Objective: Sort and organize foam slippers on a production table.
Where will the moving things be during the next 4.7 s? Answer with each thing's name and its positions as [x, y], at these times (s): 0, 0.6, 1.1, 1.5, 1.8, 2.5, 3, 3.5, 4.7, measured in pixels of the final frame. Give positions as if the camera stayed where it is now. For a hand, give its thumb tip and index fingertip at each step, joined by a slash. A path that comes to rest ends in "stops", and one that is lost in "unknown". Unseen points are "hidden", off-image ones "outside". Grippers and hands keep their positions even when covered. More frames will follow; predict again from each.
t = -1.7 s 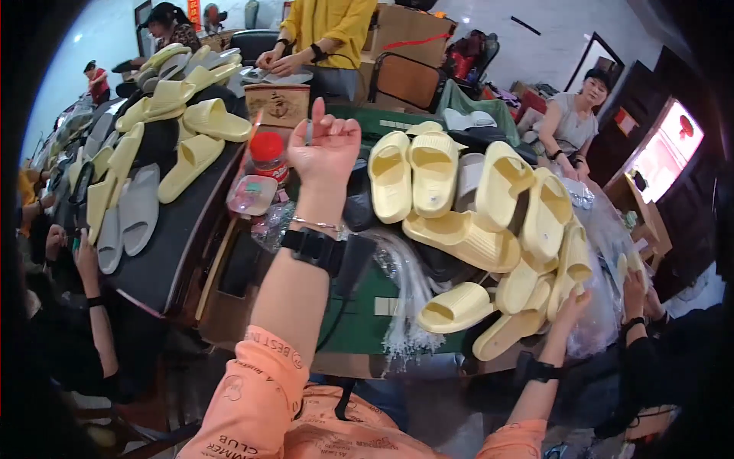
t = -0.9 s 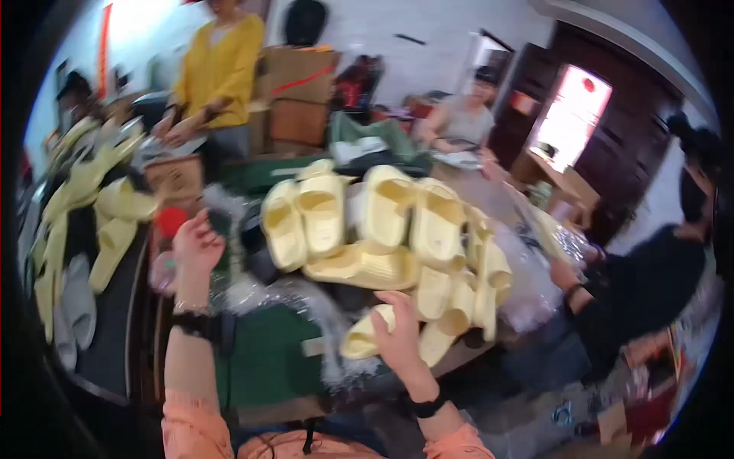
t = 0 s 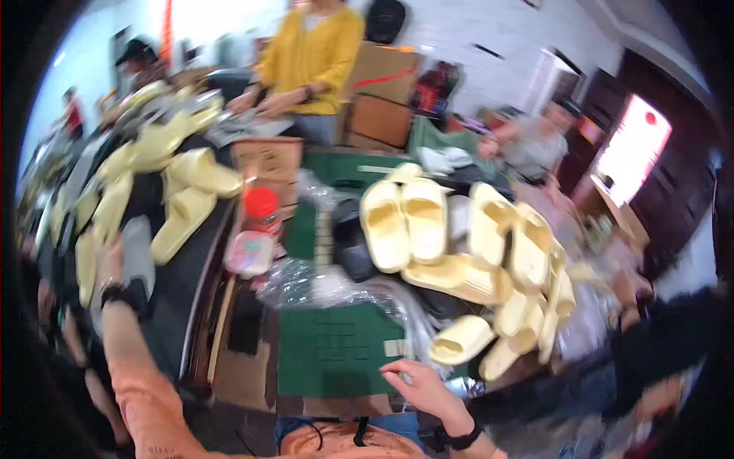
yellow foam slipper: [87, 262] [108, 214] [347, 373] [355, 337] [289, 321] [318, 360] stops
yellow foam slipper: [111, 207] [160, 198] [409, 294] [445, 297] [493, 299] [371, 341] stops
left hand: [116, 236]/[107, 227] [116, 227]/[123, 219] [323, 346]/[337, 327] [304, 357]/[312, 342] [207, 320]/[213, 305] [346, 337]/[353, 328] [404, 393]/[405, 389] [408, 386]/[415, 377] [431, 455]/[441, 452]
right hand: [394, 371]/[393, 364] [376, 377]/[374, 367] [400, 328]/[433, 299] [421, 325]/[453, 310] [514, 301]/[509, 287] [426, 383]/[428, 382] [415, 392]/[423, 395] [418, 385]/[423, 386] [421, 356]/[413, 348]

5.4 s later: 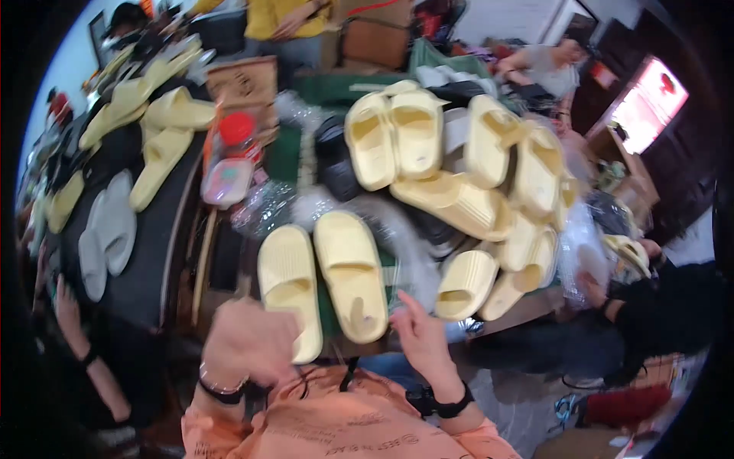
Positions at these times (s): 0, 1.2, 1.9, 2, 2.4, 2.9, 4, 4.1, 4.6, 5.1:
thin clear plastic tie: hidden [294, 269] [326, 255] [327, 252] [337, 239] [330, 216] [316, 213] [312, 212] [310, 217] [314, 222]
left hand: [280, 368]/[280, 372] [299, 241]/[296, 242] [309, 213]/[314, 211] [316, 215]/[319, 214] [335, 224]/[330, 227] [321, 207]/[322, 204] [307, 216]/[312, 215] [301, 214]/[307, 211] [304, 216]/[309, 214] [311, 221]/[314, 219]
right hand: [396, 316]/[402, 293] [292, 285]/[285, 296] [351, 319]/[344, 302] [348, 305]/[343, 290] [343, 280]/[337, 265] [342, 246]/[344, 237] [322, 211]/[326, 206] [319, 214]/[323, 211] [315, 217]/[317, 218] [317, 219]/[318, 222]

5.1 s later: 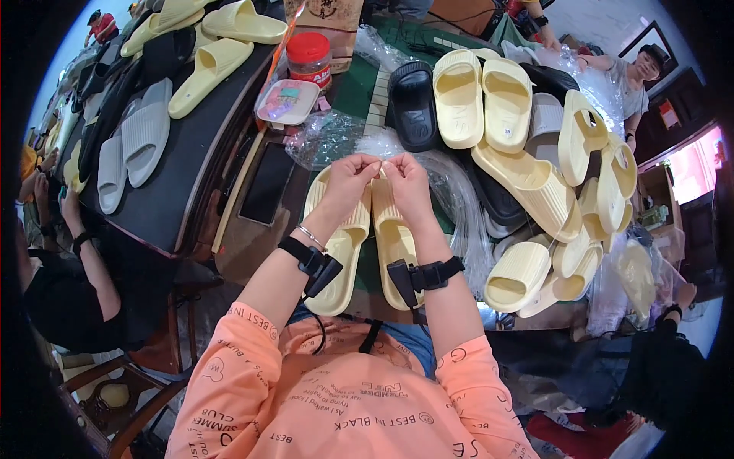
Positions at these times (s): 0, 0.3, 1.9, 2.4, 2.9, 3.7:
yellow foam slipper: [341, 243] [341, 243] [599, 116] [682, 119] hidden hidden
yellow foam slipper: [393, 236] [393, 236] [610, 112] hidden hidden hidden
gray foam slipper: [111, 170] [111, 170] [111, 170] [111, 165] [106, 176] [334, 240]
gray foam slipper: [147, 131] [147, 131] [147, 131] [143, 129] [170, 169] [405, 230]
left hand: [378, 164]/[382, 163] [362, 160]/[367, 157] [147, 141]/[150, 148] [125, 156]/[125, 156] [115, 248]/[117, 227] [395, 175]/[378, 167]
right hand: [385, 164]/[385, 167] [396, 197]/[402, 200] [612, 120]/[612, 123] [639, 142]/[646, 131] [448, 286]/[457, 264] [453, 295]/[457, 300]

